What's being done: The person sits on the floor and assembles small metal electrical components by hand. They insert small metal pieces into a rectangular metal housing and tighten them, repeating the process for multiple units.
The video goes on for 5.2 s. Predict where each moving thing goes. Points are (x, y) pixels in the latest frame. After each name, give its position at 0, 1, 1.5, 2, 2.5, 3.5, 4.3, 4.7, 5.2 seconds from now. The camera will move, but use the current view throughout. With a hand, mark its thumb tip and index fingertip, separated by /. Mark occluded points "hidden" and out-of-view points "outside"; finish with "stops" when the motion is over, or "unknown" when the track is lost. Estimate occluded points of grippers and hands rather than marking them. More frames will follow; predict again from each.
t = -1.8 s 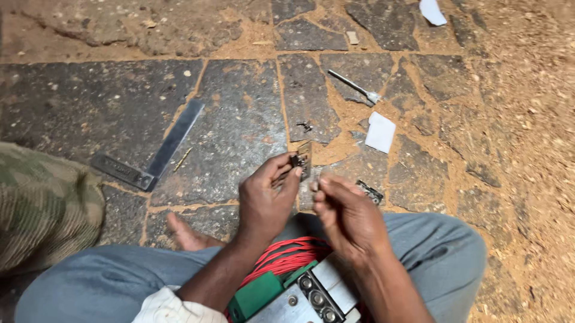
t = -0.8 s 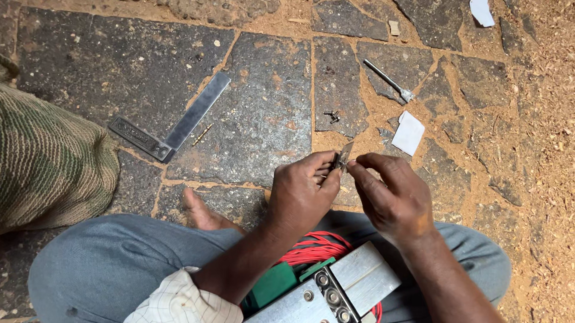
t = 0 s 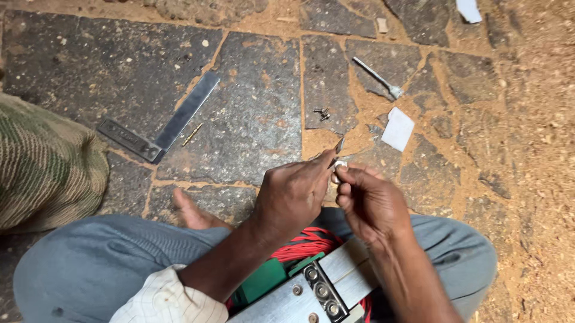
slotted metal planer blade with holder: (337, 151) (353, 162) (335, 171) (310, 156) (307, 160) (315, 154) (313, 157) (313, 158) (299, 187)
left hand: (328, 172)/(331, 147) (336, 179)/(347, 155) (329, 179)/(330, 162) (302, 156)/(306, 151) (302, 158)/(305, 152) (310, 169)/(313, 148) (310, 172)/(311, 159) (308, 173)/(312, 156) (295, 195)/(302, 186)
right hand: (347, 168)/(344, 168) (350, 175)/(350, 174) (356, 186)/(347, 173) (305, 168)/(303, 162) (315, 166)/(309, 149) (318, 162)/(323, 157) (317, 166)/(321, 164) (314, 168)/(318, 166) (308, 203)/(306, 187)

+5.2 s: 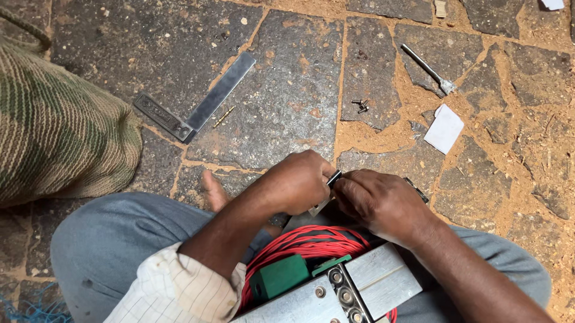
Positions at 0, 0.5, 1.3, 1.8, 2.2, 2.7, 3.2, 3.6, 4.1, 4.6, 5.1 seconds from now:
slotted metal planer blade with holder: (331, 184) (302, 105) (331, 127) (338, 132) (333, 135) (333, 144) (333, 139) (334, 148) (334, 143) (338, 149) (334, 157)
left hand: (325, 191)/(333, 183) (296, 108)/(297, 92) (326, 139)/(329, 118) (333, 139)/(330, 113) (330, 144)/(330, 123) (328, 142)/(333, 131) (331, 146)/(337, 132) (328, 146)/(330, 131) (329, 145)/(329, 110) (343, 136)/(340, 136) (329, 133)/(336, 144)
right hand: (338, 202)/(338, 185) (313, 180)/(312, 168) (344, 136)/(345, 131) (353, 132)/(348, 135) (340, 150)/(339, 139) (346, 137)/(347, 125) (335, 144)/(340, 142) (351, 136)/(349, 132) (357, 129)/(351, 130) (352, 134)/(348, 130) (349, 143)/(345, 134)

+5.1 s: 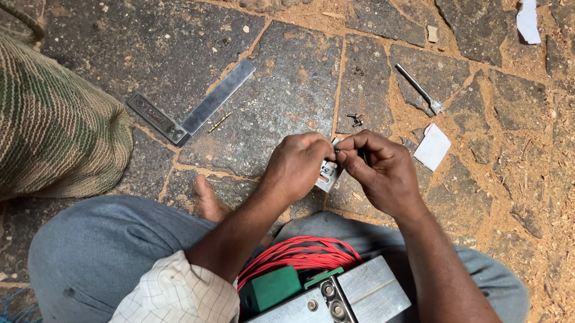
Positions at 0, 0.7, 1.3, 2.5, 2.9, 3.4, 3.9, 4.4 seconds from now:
slotted metal planer blade with holder: (329, 169) (335, 155) (333, 155) (337, 147) (335, 150) (334, 154) stops
left hand: (325, 145)/(331, 155) (330, 157)/(331, 140) (329, 156)/(333, 141) (336, 160)/(336, 140) (331, 163)/(333, 145) (328, 153)/(331, 143) (331, 155)/(331, 146) (331, 162)/(331, 144)
right hand: (344, 155)/(341, 147) (352, 146)/(348, 147) (339, 154)/(339, 150) (340, 153)/(350, 156) (348, 147)/(339, 166) (363, 156)/(363, 138) (342, 155)/(343, 147) (340, 158)/(342, 150)

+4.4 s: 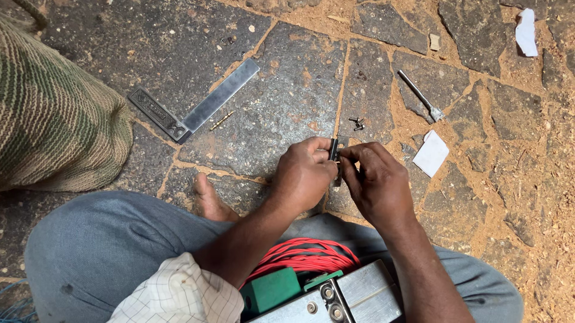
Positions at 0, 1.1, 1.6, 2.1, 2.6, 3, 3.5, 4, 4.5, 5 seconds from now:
slotted metal planer blade with holder: (337, 159) (340, 152) (339, 156) (337, 152) (342, 155) (333, 153) (345, 152) (373, 156) (384, 174) (373, 167)
left hand: (332, 165)/(332, 147) (337, 165)/(338, 141) (332, 171)/(335, 146) (332, 169)/(333, 142) (330, 170)/(338, 149) (328, 156)/(332, 138) (346, 163)/(347, 147) (365, 172)/(370, 144) (385, 186)/(388, 148) (372, 181)/(371, 145)
right hand: (341, 161)/(344, 153) (344, 158)/(349, 158) (350, 157)/(342, 167) (340, 160)/(345, 153) (347, 155)/(347, 168) (347, 188)/(353, 186) (353, 157)/(356, 149) (380, 170)/(377, 160) (392, 186)/(390, 170) (378, 178)/(374, 157)

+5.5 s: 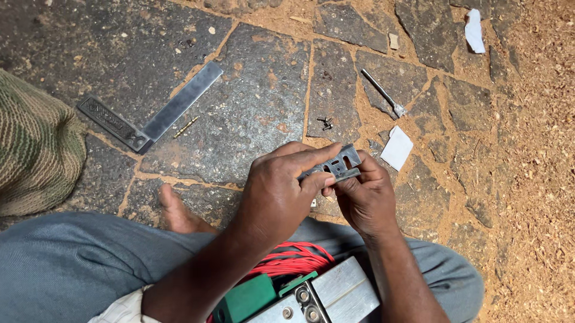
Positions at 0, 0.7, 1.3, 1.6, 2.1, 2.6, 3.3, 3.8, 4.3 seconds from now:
slotted metal planer blade with holder: (334, 167) (296, 154) (303, 144) (312, 152) (312, 152) (319, 156) (339, 179) outside outside
small silver plate with holes: (314, 204) (311, 203) (334, 154) hidden hidden hidden hidden hidden hidden
left hand: (332, 179)/(336, 143) (290, 151)/(300, 151) (297, 154)/(298, 143) (304, 162)/(305, 150) (304, 165)/(303, 149) (307, 173)/(309, 152) (328, 183)/(339, 157) outside outside
right hand: (342, 174)/(338, 160) (305, 207)/(308, 196) (333, 160)/(332, 151) (323, 163)/(325, 153) (325, 173)/(317, 159) (320, 166)/(318, 170) (339, 178)/(334, 181) outside outside

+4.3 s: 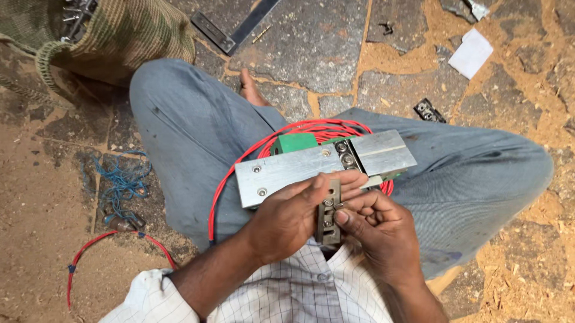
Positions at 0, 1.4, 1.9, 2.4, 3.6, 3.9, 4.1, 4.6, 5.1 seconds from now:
slotted metal planer blade with holder: (330, 213) hidden hidden hidden (319, 93) (317, 85) (310, 82) (317, 74) (317, 86)
left hand: (317, 173)/(356, 177) (361, 189)/(366, 193) unknown
right hand: (343, 214)/(346, 209) (338, 158)/(338, 156) (225, 59)/(229, 52) (335, 63)/(337, 48) (328, 87)/(329, 82) (344, 79)/(340, 80) (347, 77)/(344, 77) (341, 80)/(342, 78) (335, 96)/(336, 81)

